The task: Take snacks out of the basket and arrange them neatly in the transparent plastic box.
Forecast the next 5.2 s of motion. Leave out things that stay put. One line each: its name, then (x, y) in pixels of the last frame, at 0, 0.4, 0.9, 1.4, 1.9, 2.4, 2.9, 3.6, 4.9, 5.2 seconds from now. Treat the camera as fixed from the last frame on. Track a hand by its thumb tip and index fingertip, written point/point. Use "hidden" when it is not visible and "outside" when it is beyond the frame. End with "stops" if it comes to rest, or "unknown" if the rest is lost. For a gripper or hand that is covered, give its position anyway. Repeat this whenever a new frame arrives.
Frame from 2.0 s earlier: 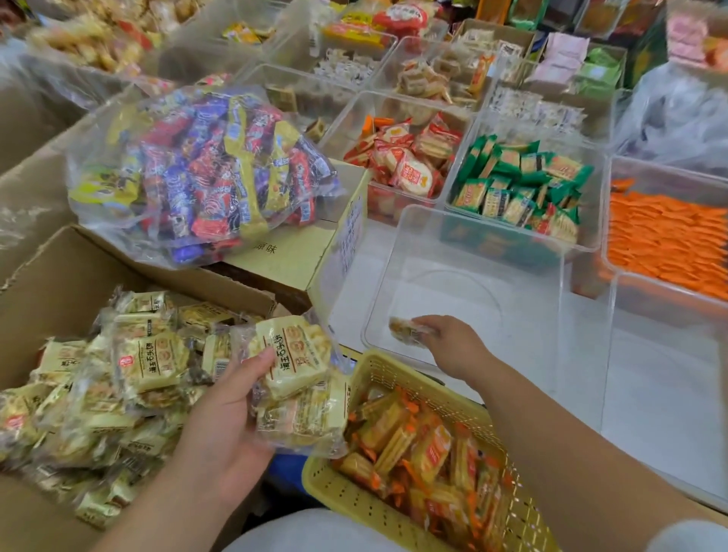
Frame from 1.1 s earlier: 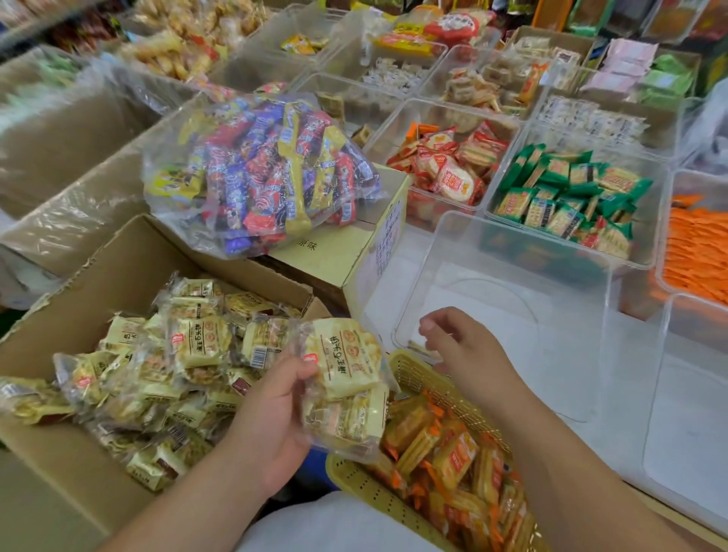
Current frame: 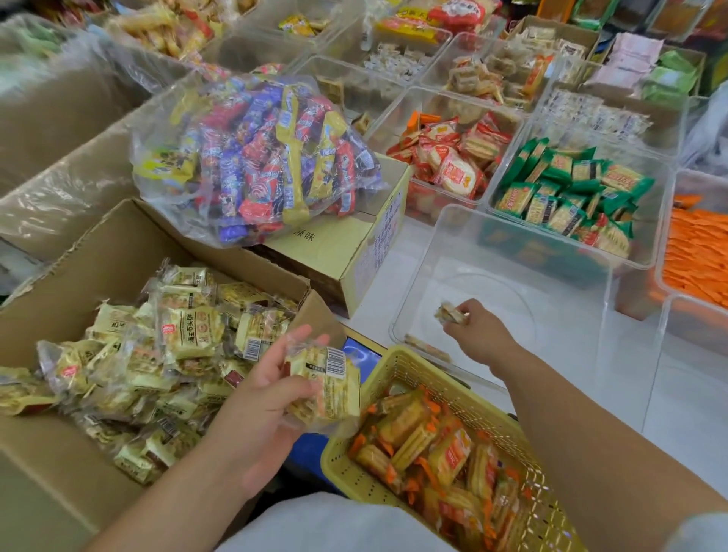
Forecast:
pale yellow cracker packet: (450, 313) (418, 336) hidden hidden hidden (446, 324) stops
pale yellow cracker packet: (323, 381) (312, 373) (386, 368) (421, 359) (436, 341) (435, 317) (419, 326) (447, 306) stops
pale yellow cracker packet: hidden hidden hidden hidden hidden hidden hidden hidden (116, 333) (255, 371)
pale yellow cracker packet: hidden hidden hidden hidden hidden hidden hidden hidden (169, 347) (301, 403)
pale yellow cracker packet: hidden hidden hidden hidden hidden hidden hidden hidden (124, 400) (257, 445)
left hand: (321, 390)/(317, 328) (309, 381)/(318, 344) (377, 386)/(412, 340) (416, 380)/(408, 323) (410, 308)/(404, 295) (420, 366)/(397, 311) (413, 355)/(392, 307) (145, 345)/(119, 327) (131, 357)/(106, 320) (272, 408)/(257, 344)
right hand: (447, 322)/(455, 317) (419, 331)/(416, 330) (417, 333)/(401, 316) (453, 368)/(456, 339) (463, 359)/(463, 336) (452, 322)/(449, 313) (425, 331)/(429, 314) (201, 406)/(212, 371) (187, 325)/(199, 313) (309, 377)/(311, 360)

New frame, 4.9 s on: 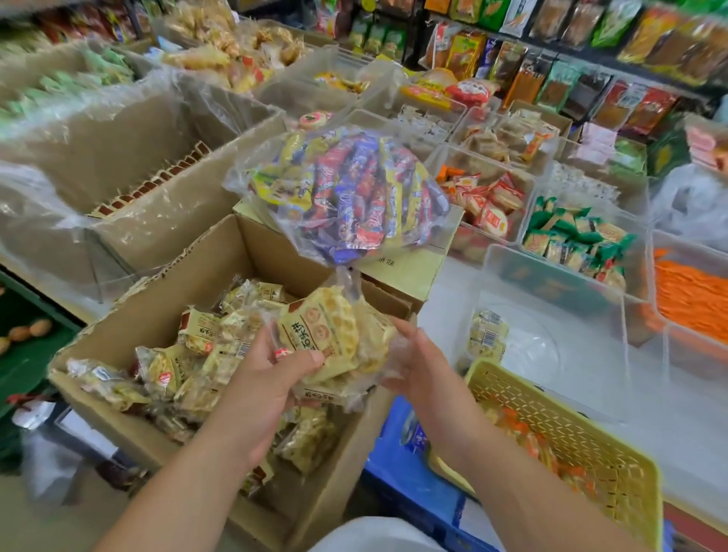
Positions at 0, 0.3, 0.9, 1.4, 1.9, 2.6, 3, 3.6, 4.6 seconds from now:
pale yellow cracker packet: (488, 330) (488, 330) (488, 330) (489, 323) (492, 346) hidden hidden hidden (486, 351)
pale yellow cracker packet: (318, 332) (470, 367) (518, 348) (464, 328) (460, 331) (471, 329) (483, 332) (545, 340) (519, 321)
pale yellow cracker packet: (366, 345) (489, 389) (523, 373) (477, 348) (475, 349) (483, 347) (499, 346) (550, 373) (487, 354)
pale yellow cracker packet: (330, 390) (459, 423) (513, 395) (476, 370) (471, 371) (480, 370) (491, 376) hidden (496, 390)
left hand: (326, 354)/(310, 321) (462, 395)/(437, 344) (515, 366)/(485, 345) (476, 340)/(442, 332) (464, 343)/(441, 335) (473, 342)/(447, 330) (487, 346)/(460, 336) (488, 337)/(499, 332) (476, 366)/(470, 343)
right hand: (404, 324)/(374, 319) (509, 365)/(493, 355) (580, 350)/(565, 343) (488, 318)/(500, 307) (488, 323)/(490, 337) (474, 351)/(462, 336) (488, 347)/(481, 330) (542, 386)/(534, 316) (515, 323)/(505, 321)

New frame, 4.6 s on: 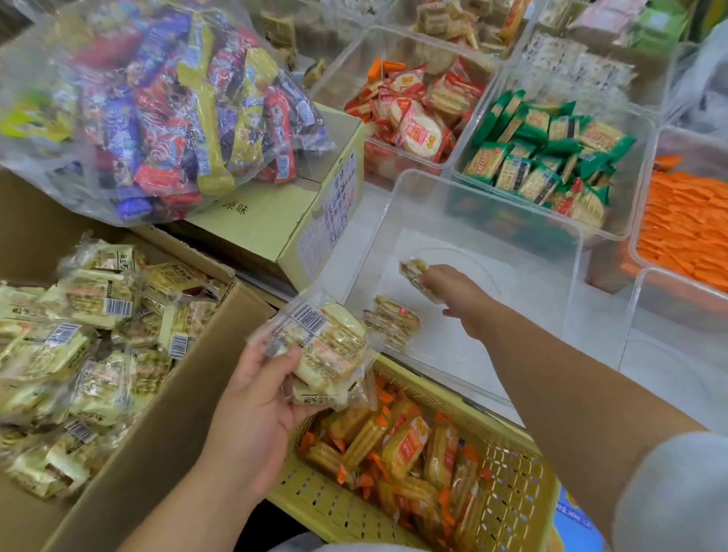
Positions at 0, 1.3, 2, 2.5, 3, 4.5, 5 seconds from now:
pale yellow cracker packet: (421, 278) hidden (397, 301) stops
pale yellow cracker packet: (322, 339) (386, 330) (383, 328) (401, 279) (396, 281) (402, 290) (402, 290)
pale yellow cracker packet: (324, 390) (347, 426) (364, 404) (325, 365) (320, 361) (433, 278) (407, 264)
left hand: (296, 360)/(301, 324) (332, 346)/(345, 341) (357, 344)/(364, 347) (284, 343)/(299, 329) (284, 339)/(296, 326) (354, 295)/(335, 279) (388, 334)/(344, 276)
right hand: (421, 279)/(418, 275) (426, 327)/(393, 335) (384, 348)/(376, 304) (409, 281)/(400, 266) (399, 287)/(401, 256) (444, 296)/(441, 274) (406, 272)/(406, 252)

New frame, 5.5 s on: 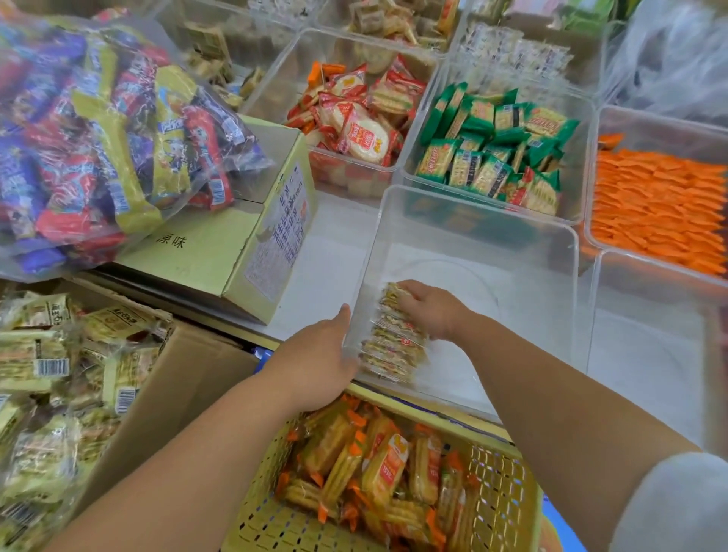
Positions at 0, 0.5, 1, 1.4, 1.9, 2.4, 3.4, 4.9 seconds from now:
pale yellow cracker packet: (395, 298) (407, 297) (413, 305) stops
left hand: (359, 353)/(346, 294) (361, 345)/(344, 293) (130, 547)/(136, 480) outside outside outside outside outside
right hand: (400, 295)/(394, 287) (404, 307)/(410, 279) (266, 376)/(276, 328) outside outside/(58, 503) outside/(63, 507) outside (22, 485)/(20, 441)

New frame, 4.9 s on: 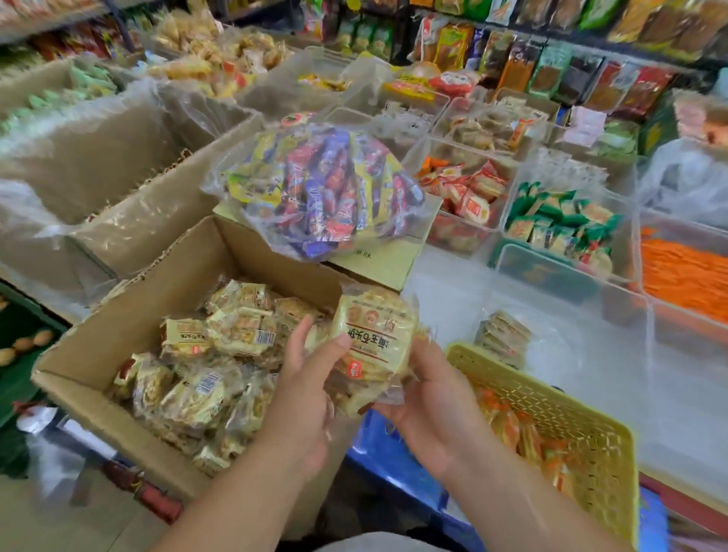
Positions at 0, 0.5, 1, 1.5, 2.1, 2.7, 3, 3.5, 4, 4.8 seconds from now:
pale yellow cracker packet: (375, 333) (506, 345) (558, 358) (566, 332) (558, 301) (502, 311) (497, 312) (513, 310) stops
pale yellow cracker packet: hidden (452, 351) (512, 355) (560, 318) (494, 324) (486, 325) (488, 325) (520, 319) (538, 334) (504, 303)
pale yellow cracker packet: (362, 393) (462, 391) (508, 393) (536, 328) (490, 356) (482, 357) (484, 356) (506, 361) (528, 362) (478, 343)
left hand: (359, 341)/(323, 308) (436, 359)/(420, 323) (503, 347)/(485, 314) (552, 329)/(544, 286) (482, 324)/(471, 305) (473, 325)/(466, 311) (476, 321)/(466, 308) (507, 315)/(485, 315) (534, 325)/(513, 314) (462, 337)/(461, 315)
right hand: (398, 337)/(372, 326) (528, 345)/(514, 330) (567, 358)/(555, 327) (581, 324)/(567, 317) (568, 295)/(555, 296) (510, 311)/(496, 304) (504, 314)/(491, 304) (545, 319)/(526, 287) (521, 367)/(514, 311) (507, 297)/(498, 293)

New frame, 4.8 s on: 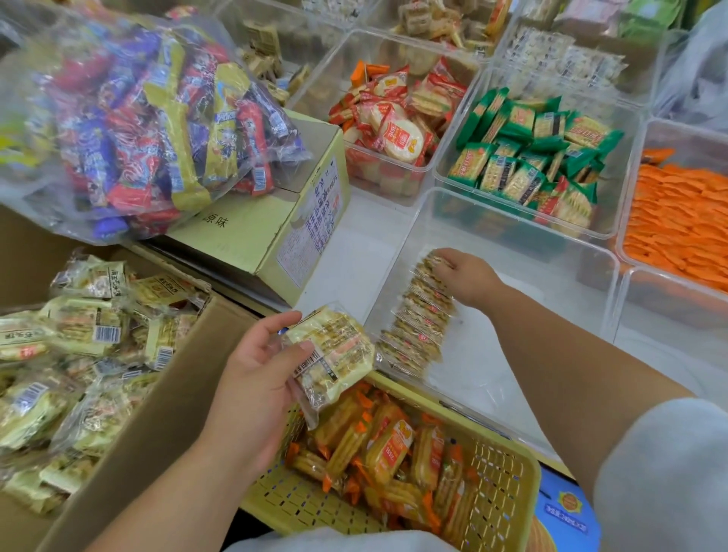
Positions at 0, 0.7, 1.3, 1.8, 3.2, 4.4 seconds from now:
pale yellow cracker packet: (330, 355) (346, 329) (404, 321) (494, 251) (433, 252) hidden
left hand: (309, 347)/(307, 316) (315, 329)/(319, 314) (381, 324)/(382, 320) (411, 349)/(369, 283) (402, 357)/(379, 291) (45, 411)/(37, 360)
right hand: (436, 263)/(431, 255) (401, 314)/(396, 251) (433, 321)/(456, 296) (482, 250)/(492, 243) (416, 261)/(432, 237) (50, 452)/(120, 419)

